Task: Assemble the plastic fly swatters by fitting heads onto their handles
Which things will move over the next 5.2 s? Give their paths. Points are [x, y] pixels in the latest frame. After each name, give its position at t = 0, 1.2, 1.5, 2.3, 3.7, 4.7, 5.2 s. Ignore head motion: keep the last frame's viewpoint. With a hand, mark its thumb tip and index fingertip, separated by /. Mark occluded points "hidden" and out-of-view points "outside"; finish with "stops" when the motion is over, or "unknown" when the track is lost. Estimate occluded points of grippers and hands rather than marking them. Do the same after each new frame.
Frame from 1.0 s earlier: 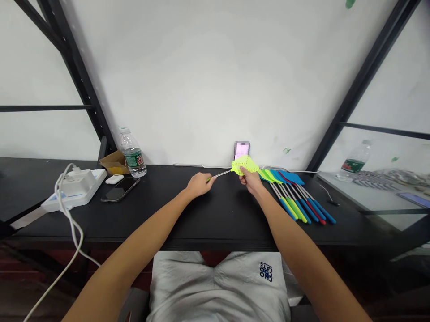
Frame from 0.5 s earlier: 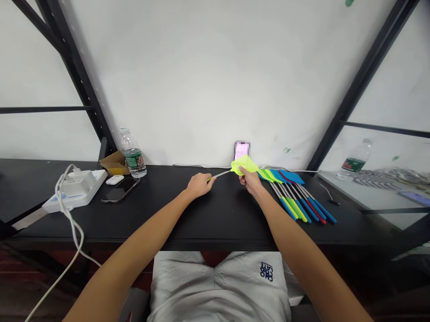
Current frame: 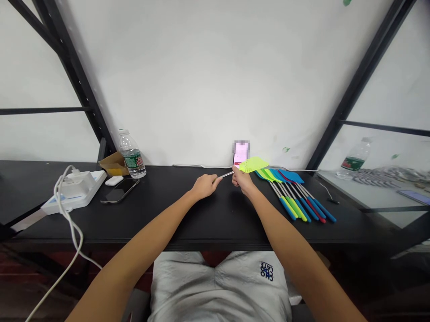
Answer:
left hand: [221, 179]/[215, 186] [221, 177]/[215, 182] [218, 178]/[212, 183] [218, 179]/[210, 187] [210, 177]/[206, 181] [211, 182]/[207, 186] [212, 182]/[209, 185]
right hand: [231, 165]/[239, 174] [235, 168]/[242, 171] [242, 167]/[250, 170] [246, 166]/[255, 171] [267, 170]/[267, 170] [267, 167]/[264, 172] [267, 167]/[264, 172]

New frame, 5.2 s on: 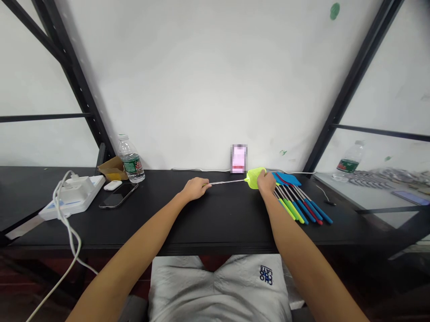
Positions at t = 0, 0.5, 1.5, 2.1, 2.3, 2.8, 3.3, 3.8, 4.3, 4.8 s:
lime green fly swatter: [232, 182] [226, 182] [218, 169] [194, 173] [184, 180] [176, 185] [175, 185] stops
blue fly swatter head: hidden hidden hidden [255, 175] [256, 176] [247, 178] [237, 180] [212, 180] [205, 173] [208, 179]
metal swatter rod: [272, 192] [272, 192] [272, 192] hidden hidden hidden [249, 189] [226, 188] [219, 184] [230, 183]
blue swatter handle grip: [285, 211] [285, 211] [285, 211] hidden hidden hidden hidden hidden hidden [241, 187]
left hand: [210, 185]/[207, 189] [215, 185]/[211, 190] [211, 175]/[207, 182] [192, 178]/[189, 188] [185, 186]/[181, 191] [177, 191]/[172, 189] [176, 191]/[170, 188] [206, 187]/[201, 186] [225, 196]/[218, 190] [231, 199]/[229, 188]
right hand: [264, 170]/[261, 175] [249, 170]/[249, 175] [236, 168]/[236, 175] [257, 180]/[262, 178] [258, 183]/[265, 180] [253, 186]/[257, 184] [245, 187]/[248, 186] [223, 186]/[226, 187] [219, 183]/[221, 183] [221, 180]/[224, 185]

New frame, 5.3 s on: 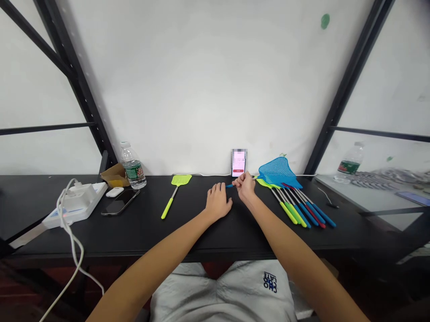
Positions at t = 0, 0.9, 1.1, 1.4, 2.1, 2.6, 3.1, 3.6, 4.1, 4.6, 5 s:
blue fly swatter head: [277, 172] [260, 161] [260, 161] [262, 161] [267, 161] [269, 162] [271, 162] [270, 162] stops
blue swatter handle grip: [230, 186] [232, 194] [233, 197] [233, 198] [231, 199] [231, 200] [231, 201] [232, 202] [233, 204] stops
left hand: [230, 198]/[226, 185] [234, 196]/[231, 197] [236, 199]/[232, 198] [237, 201]/[233, 199] [238, 201]/[235, 200] [237, 202]/[234, 201] [237, 203]/[234, 201] [238, 204]/[235, 202] [241, 204]/[236, 203] stops
right hand: [245, 171]/[246, 178] [240, 170]/[242, 179] [241, 169]/[243, 179] [243, 167]/[246, 178] [251, 165]/[252, 176] [255, 165]/[255, 175] [255, 165]/[256, 175] [255, 166]/[257, 175] [254, 166]/[256, 176] stops

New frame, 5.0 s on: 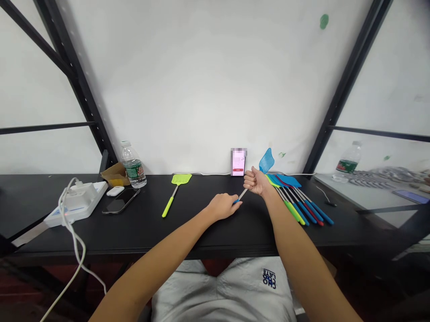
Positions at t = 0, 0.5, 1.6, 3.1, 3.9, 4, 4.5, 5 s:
blue fly swatter head: [267, 161] [265, 160] [260, 159] [241, 165] [243, 171] [242, 172] [235, 173] [233, 171]
metal swatter rod: [249, 185] [249, 185] [248, 190] [234, 197] [221, 200] [219, 202] [214, 205] [215, 205]
blue swatter handle grip: [232, 205] [232, 205] [216, 193] [202, 200] stops
left hand: [241, 203]/[235, 204] [242, 206]/[235, 206] [223, 192]/[218, 195] [233, 198]/[228, 198] [231, 194]/[227, 198] [230, 192]/[227, 198] [227, 188]/[224, 197] [230, 185]/[226, 193]
right hand: [251, 166]/[254, 176] [250, 167]/[253, 176] [249, 167]/[252, 177] [232, 173]/[232, 188] [232, 174]/[229, 183] [231, 176]/[230, 184] [222, 179]/[227, 186] [227, 173]/[224, 183]

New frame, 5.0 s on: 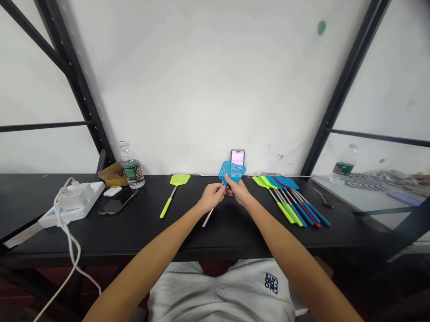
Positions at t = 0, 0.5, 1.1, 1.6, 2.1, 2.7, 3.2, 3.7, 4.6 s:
blue fly swatter head: [232, 172] [232, 170] [233, 177] [237, 178] [232, 185] stops
left hand: [228, 186]/[224, 194] [228, 185]/[224, 192] [227, 191]/[222, 200] [226, 193]/[221, 202] [223, 196]/[221, 202] [223, 199]/[222, 204] [226, 205]/[223, 205] [212, 186]/[211, 192] [202, 187]/[200, 191]
right hand: [225, 174]/[223, 184] [228, 172]/[222, 182] [228, 178]/[227, 184] [235, 182]/[236, 186] [234, 188]/[241, 187] stops

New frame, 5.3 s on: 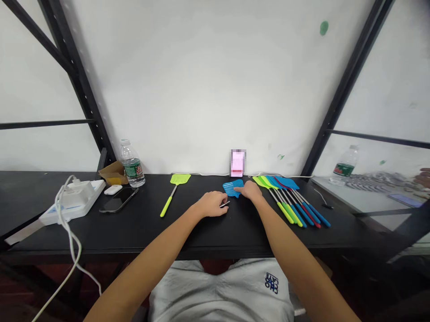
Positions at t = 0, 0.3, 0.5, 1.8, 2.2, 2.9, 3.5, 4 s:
blue fly swatter head: [233, 188] [234, 186] [237, 183] [232, 171] [231, 173] [229, 173] [249, 171] [265, 171]
metal swatter rod: [214, 210] [214, 210] [213, 206] [210, 201] [210, 203] [210, 202] [225, 188] [235, 182]
left hand: [226, 209]/[224, 206] [223, 207]/[222, 207] [223, 200]/[222, 204] [220, 189]/[219, 195] [221, 189]/[218, 196] [220, 189]/[219, 195] [223, 193]/[222, 197] [213, 195]/[211, 193]
right hand: [234, 188]/[243, 189] [235, 187]/[241, 188] [237, 185]/[238, 190] [230, 175]/[234, 183] [229, 178]/[234, 184] [225, 182]/[227, 190] [230, 178]/[236, 184] [247, 175]/[252, 179]

